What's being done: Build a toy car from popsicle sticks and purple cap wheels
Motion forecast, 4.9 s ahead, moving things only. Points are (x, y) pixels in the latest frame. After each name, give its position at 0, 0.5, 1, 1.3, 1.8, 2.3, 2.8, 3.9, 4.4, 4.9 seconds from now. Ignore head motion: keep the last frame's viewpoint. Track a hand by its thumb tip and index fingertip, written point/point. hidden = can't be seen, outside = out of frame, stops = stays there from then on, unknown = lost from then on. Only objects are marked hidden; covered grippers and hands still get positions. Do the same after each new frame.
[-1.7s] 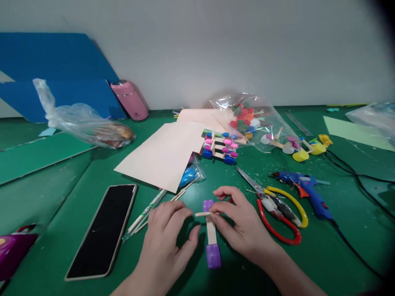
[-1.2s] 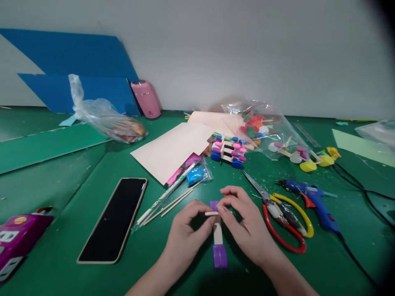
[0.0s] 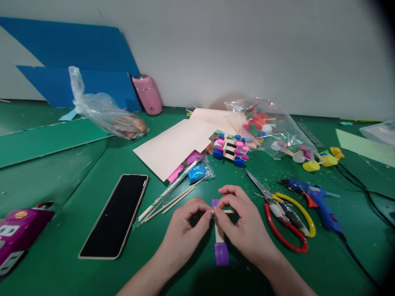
popsicle stick toy car with purple cap wheels: (220, 232) (220, 232) (220, 232) (220, 233) (221, 233) (221, 232) (221, 232) (213, 235) stops
left hand: (213, 212)/(216, 219) (212, 212)/(217, 219) (210, 216)/(212, 212) (208, 213)/(214, 214) (200, 211)/(207, 210) (206, 216)/(215, 209) (207, 217)/(209, 215) (206, 211)/(209, 221) (190, 201)/(192, 213) (212, 208)/(215, 215)

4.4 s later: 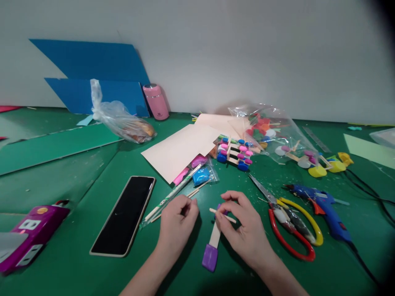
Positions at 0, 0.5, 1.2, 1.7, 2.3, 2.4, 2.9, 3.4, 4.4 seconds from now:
popsicle stick toy car with purple cap wheels: (215, 235) (216, 236) (220, 236) (224, 236) (225, 236) (226, 236) (229, 235) (227, 238) (232, 229)
left hand: (195, 203)/(196, 214) (216, 210)/(219, 217) (219, 215)/(226, 222) (215, 223)/(225, 215) (217, 217)/(226, 211) (218, 218)/(227, 213) (216, 222)/(226, 214) (218, 225)/(228, 216) (232, 200)/(224, 218)
right hand: (221, 213)/(219, 216) (223, 220)/(220, 210) (237, 222)/(231, 220) (236, 216)/(231, 215) (237, 218)/(232, 215) (237, 218)/(232, 214) (235, 214)/(232, 215) (235, 216)/(230, 217) (240, 205)/(233, 207)

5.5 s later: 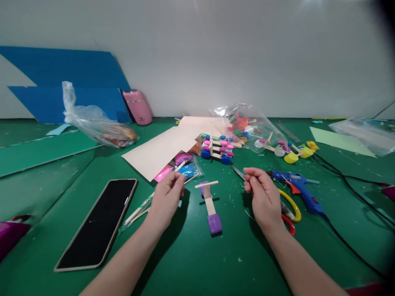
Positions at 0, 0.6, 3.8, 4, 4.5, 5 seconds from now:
popsicle stick toy car with purple cap wheels: (210, 207) (210, 206) (219, 208) (219, 207) (206, 202) (207, 197)
left hand: (187, 176)/(187, 183) (200, 187)/(206, 187) (226, 194)/(225, 190) (226, 188)/(226, 193) (198, 193)/(197, 199) (187, 204)/(191, 196)
right hand: (251, 177)/(244, 172) (258, 181)/(256, 182) unknown

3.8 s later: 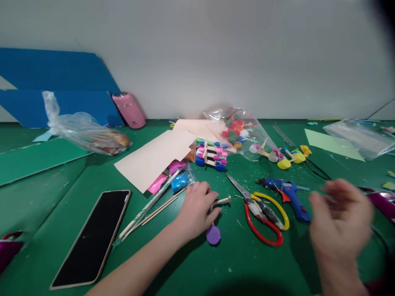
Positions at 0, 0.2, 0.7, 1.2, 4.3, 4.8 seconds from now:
popsicle stick toy car with purple cap wheels: (213, 220) (213, 219) (200, 215) (201, 209) stops
left hand: (219, 208)/(219, 203) (220, 201)/(220, 206) (191, 208)/(191, 214) (181, 220)/(184, 212) (159, 220)/(164, 214) (156, 210)/(160, 216)

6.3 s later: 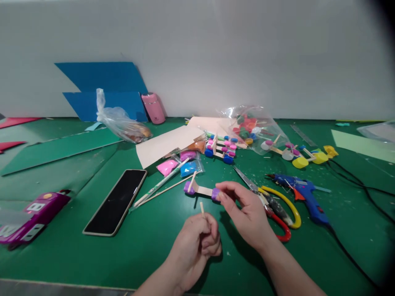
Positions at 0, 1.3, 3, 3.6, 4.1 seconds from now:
short wooden stick: (202, 210) (197, 212) hidden (197, 207) (201, 203)
left hand: (213, 231)/(213, 236) (207, 213)/(208, 231) unknown
right hand: (222, 198)/(216, 190) (213, 214)/(209, 223) (205, 216)/(201, 220) (237, 192)/(237, 211) (211, 213)/(210, 216)

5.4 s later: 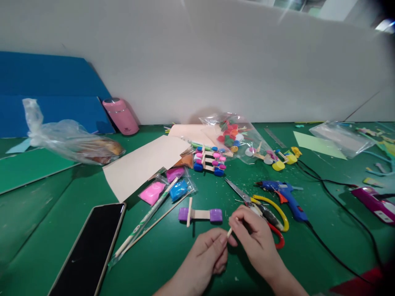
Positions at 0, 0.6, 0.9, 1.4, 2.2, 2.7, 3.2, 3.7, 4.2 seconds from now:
popsicle stick toy car with purple cap wheels: (201, 215) (201, 215) (201, 215) (201, 215) (201, 215) (201, 215) (199, 214) (203, 214) (208, 226)
short wooden stick: (229, 234) (219, 239) (216, 233) (214, 259) (216, 196) (211, 200) (210, 200) (211, 195) (209, 199)
left hand: (228, 233)/(233, 251) (221, 229)/(228, 241) (217, 225)/(225, 236) (216, 237)/(223, 256) (184, 227)/(182, 220) (190, 219)/(193, 212) (194, 217)/(197, 209) (200, 216)/(202, 207) (201, 214)/(205, 214)
right hand: (230, 218)/(233, 234) (223, 210)/(222, 224) (219, 210)/(214, 217) (220, 231)/(207, 226) (213, 204)/(208, 209) (210, 206)/(205, 211) (209, 207)/(205, 214) (211, 199)/(209, 206) (206, 200)/(209, 211)

